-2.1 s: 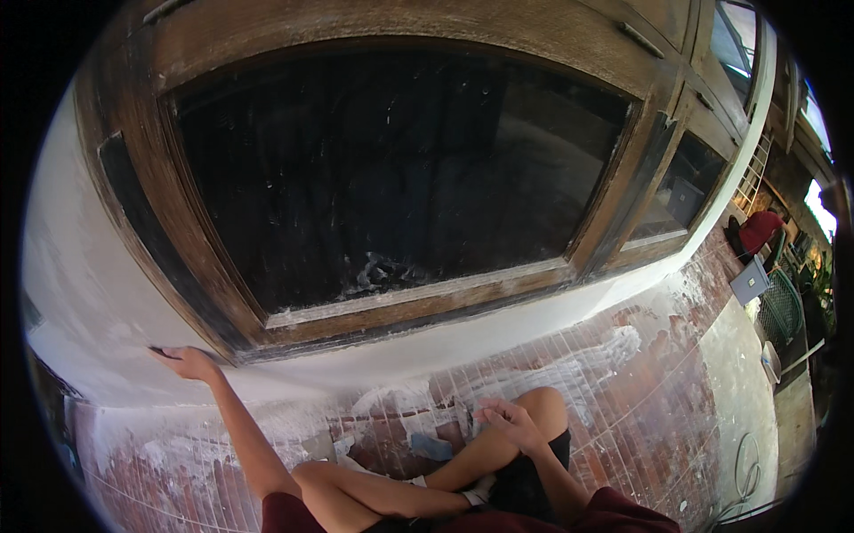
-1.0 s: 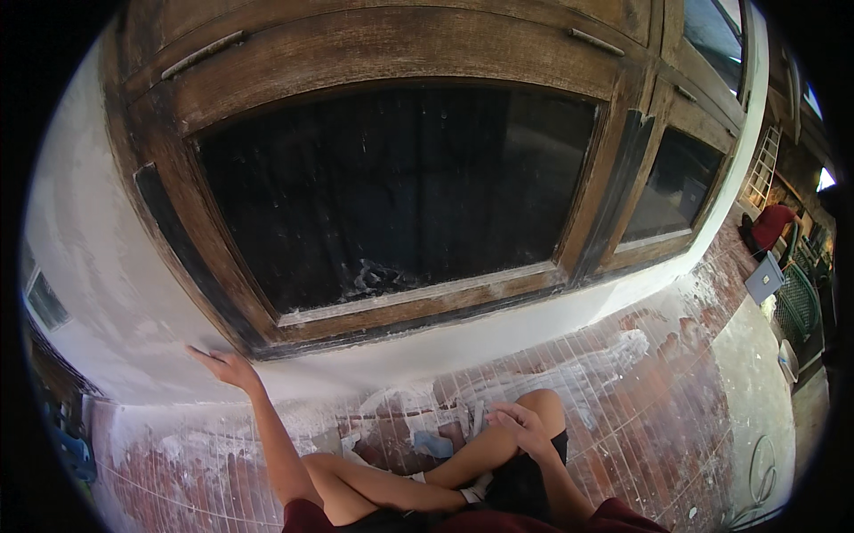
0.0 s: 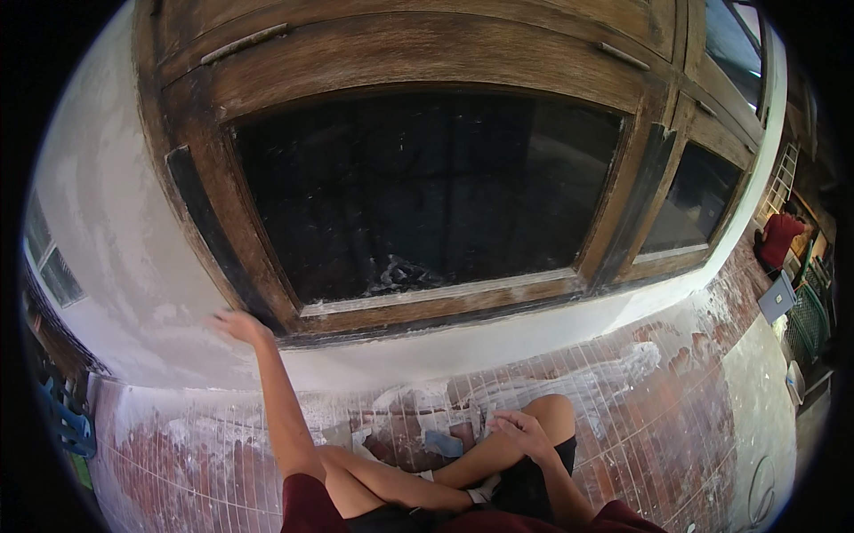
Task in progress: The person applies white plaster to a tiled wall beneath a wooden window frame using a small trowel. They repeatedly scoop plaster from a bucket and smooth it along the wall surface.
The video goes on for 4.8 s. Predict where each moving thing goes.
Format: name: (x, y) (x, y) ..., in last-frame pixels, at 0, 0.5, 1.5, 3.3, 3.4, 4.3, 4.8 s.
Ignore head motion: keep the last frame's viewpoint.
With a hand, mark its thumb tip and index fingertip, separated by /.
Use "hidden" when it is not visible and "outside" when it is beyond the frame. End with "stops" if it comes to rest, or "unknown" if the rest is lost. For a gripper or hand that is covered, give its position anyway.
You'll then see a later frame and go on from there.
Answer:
reddish-brown sandpaper piece: (223, 320) (272, 369) (381, 385) (441, 417) (442, 417) (418, 423) (436, 406)
left hand: (219, 312)/(209, 317) (263, 364)/(261, 365) (363, 376)/(372, 373) (417, 400)/(416, 387) (413, 400)/(413, 388) (401, 402)/(406, 393) (434, 405)/(426, 389)
right hand: (500, 422)/(494, 413) (480, 430)/(473, 422) (454, 418)/(444, 413) (437, 422)/(438, 422) (438, 423)/(438, 423) (424, 429)/(423, 411) (441, 406)/(435, 396)

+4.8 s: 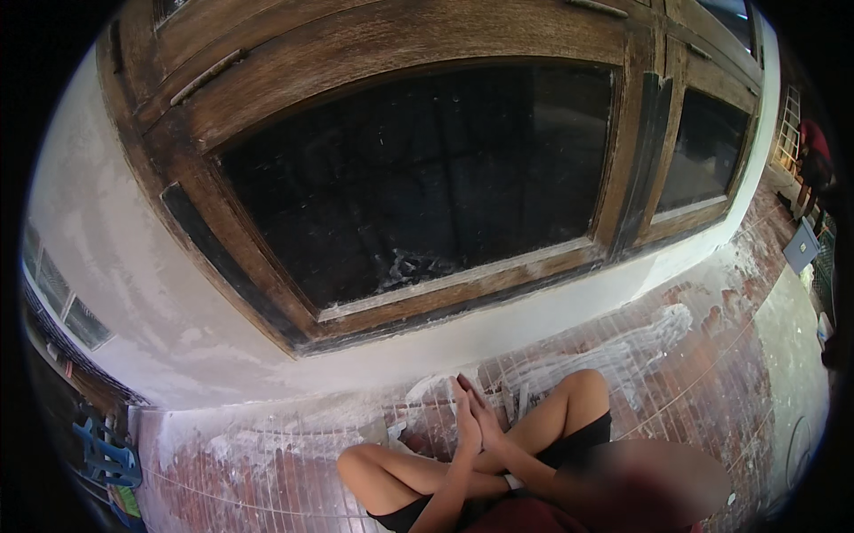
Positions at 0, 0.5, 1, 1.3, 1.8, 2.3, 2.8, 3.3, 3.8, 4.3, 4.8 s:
reddish-brown sandpaper piece: (467, 393) (537, 350) (516, 328) (592, 314) (581, 316) (553, 310) (541, 311) (490, 381) (524, 364) (475, 391) (481, 436)
left hand: (464, 393)/(455, 377) (440, 391)/(445, 384) (352, 401)/(359, 391) (322, 409)/(327, 398) (311, 424)/(314, 415) (314, 438)/(317, 424) (371, 434)/(379, 423) outside/(123, 471) (234, 490)/(175, 470) (296, 457)/(261, 448) (466, 434)/(475, 415)
right hand: (471, 392)/(465, 383) (539, 347)/(536, 341) (520, 326)/(530, 315) (583, 312)/(594, 304) (580, 320)/(588, 304) (552, 319)/(558, 299) (535, 315)/(549, 297) (492, 389)/(491, 372) (527, 372)/(527, 359) (486, 396)/(482, 379) (488, 433)/(469, 407)

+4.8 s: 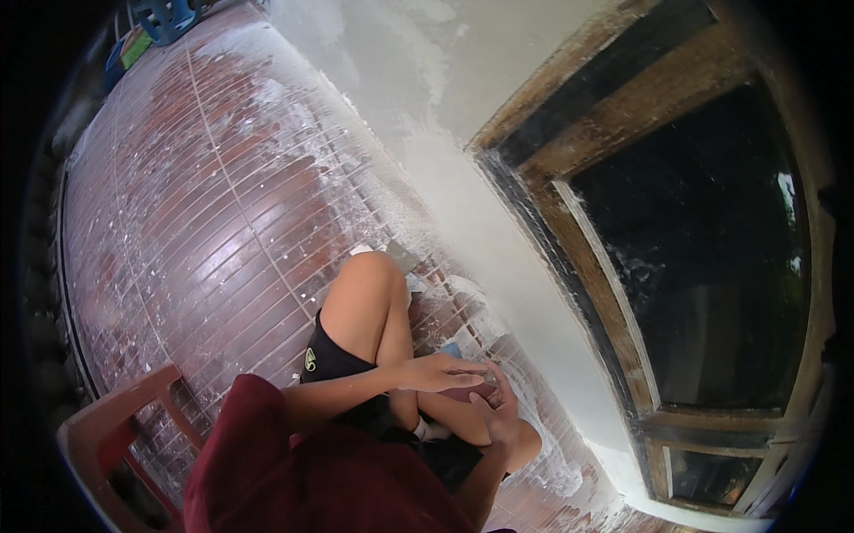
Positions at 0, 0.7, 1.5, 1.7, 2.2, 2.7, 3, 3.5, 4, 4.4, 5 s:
reddish-brown sandpaper piece: (470, 389) (397, 79) (471, 11) (437, 76) (436, 47) (436, 193) (433, 188) (424, 187) (453, 140) (498, 362) (524, 320)
left hand: (477, 382)/(489, 374) (408, 80)/(396, 65) (497, 19)/outside (449, 79)/(431, 62) (440, 49)/(420, 40) (438, 182)/(426, 180) (432, 172)/(424, 173) (432, 181)/(418, 181) (466, 150)/(445, 133) (500, 364)/(499, 363) (523, 319)/(524, 317)
right hand: (472, 392)/(489, 360) (495, 395)/(507, 376) (502, 414)/(510, 399) (491, 410)/(499, 396) (503, 415)/(511, 402) (512, 420)/(519, 407) (510, 417)/(516, 402) (516, 420)/(518, 407) (503, 416)/(506, 402) (510, 394)/(528, 383) (514, 328)/(520, 326)

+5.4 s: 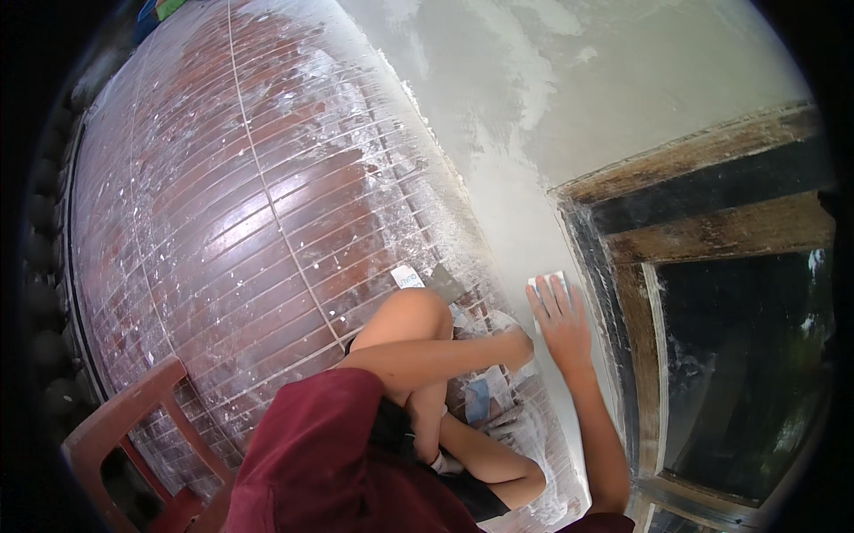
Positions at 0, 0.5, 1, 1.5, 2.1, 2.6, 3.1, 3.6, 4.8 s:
reddish-brown sandpaper piece: (550, 293) (559, 263) (526, 273) (516, 263) (536, 224) (530, 207) (557, 292) (536, 187) (510, 206)
left hand: (507, 373)/(512, 358) (516, 345)/(523, 334) (519, 341)/(530, 326) (522, 337)/(533, 324) (519, 338)/(520, 329) (516, 341)/(521, 330) (517, 333)/(520, 323) (514, 333)/(512, 321) (520, 331)/(521, 323)
right hand: (547, 313)/(536, 285) (555, 278)/(543, 251) (535, 293)/(518, 268) (526, 284)/(508, 257) (541, 239)/(532, 210) (531, 221)/(522, 190) (556, 303)/(548, 275) (536, 208)/(529, 174) (508, 224)/(497, 205)

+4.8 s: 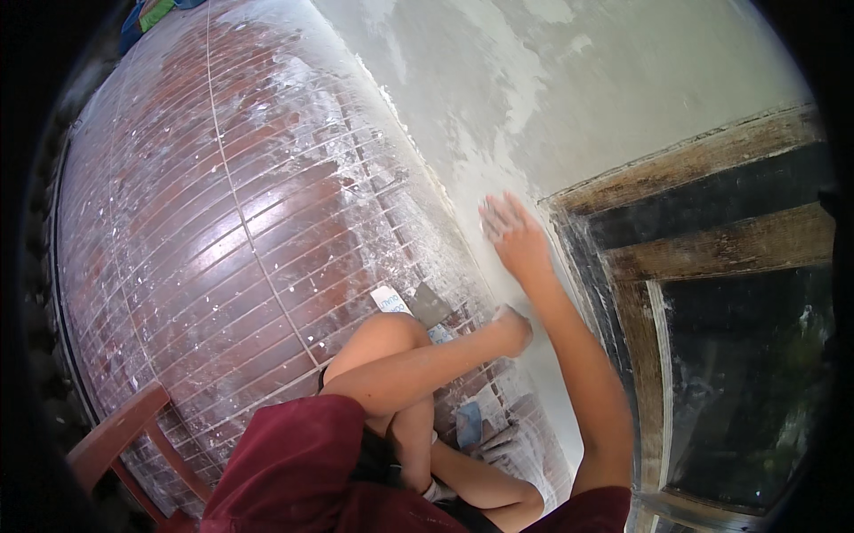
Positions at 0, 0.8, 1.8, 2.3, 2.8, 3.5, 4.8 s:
reddish-brown sandpaper piece: (498, 217) (486, 276) (546, 343) (494, 65) (489, 137) (462, 157) (485, 226)
left hand: (512, 350)/(513, 340) (508, 359)/(511, 346) (561, 351)/(548, 348) (512, 82)/(497, 49) (499, 137)/(482, 122) (473, 164)/(457, 147) (492, 226)/(475, 231)
right hand: (496, 237)/(483, 216) (486, 285)/(471, 271) (540, 357)/(551, 340) (453, 347)/(465, 324) stops

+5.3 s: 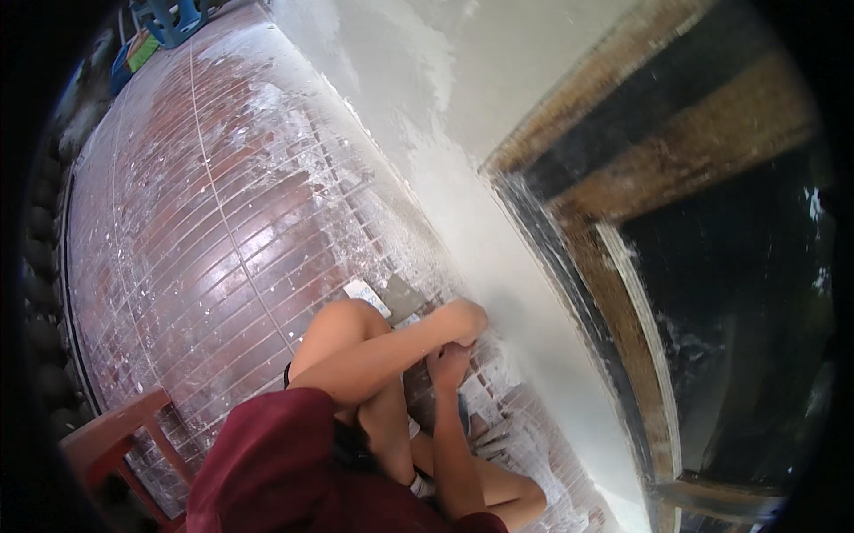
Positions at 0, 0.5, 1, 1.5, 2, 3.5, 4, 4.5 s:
reddish-brown sandpaper piece: (462, 288) (472, 358) (511, 363) (553, 382) (526, 289) (478, 219) (536, 317) (438, 198)
left hand: (459, 338)/(460, 334) (465, 352)/(471, 335) (492, 362)/(485, 339) (521, 342)/(513, 335) (472, 350)/(463, 339) (478, 333)/(473, 326) (488, 334)/(478, 326) (481, 338)/(466, 325)
right hand: (437, 347)/(445, 336) (466, 367)/(466, 353) (507, 369)/(509, 357) (544, 384)/(554, 363) (528, 296)/(520, 272) (478, 237)/(468, 204) (536, 325)/(529, 300) (437, 214)/(428, 191)

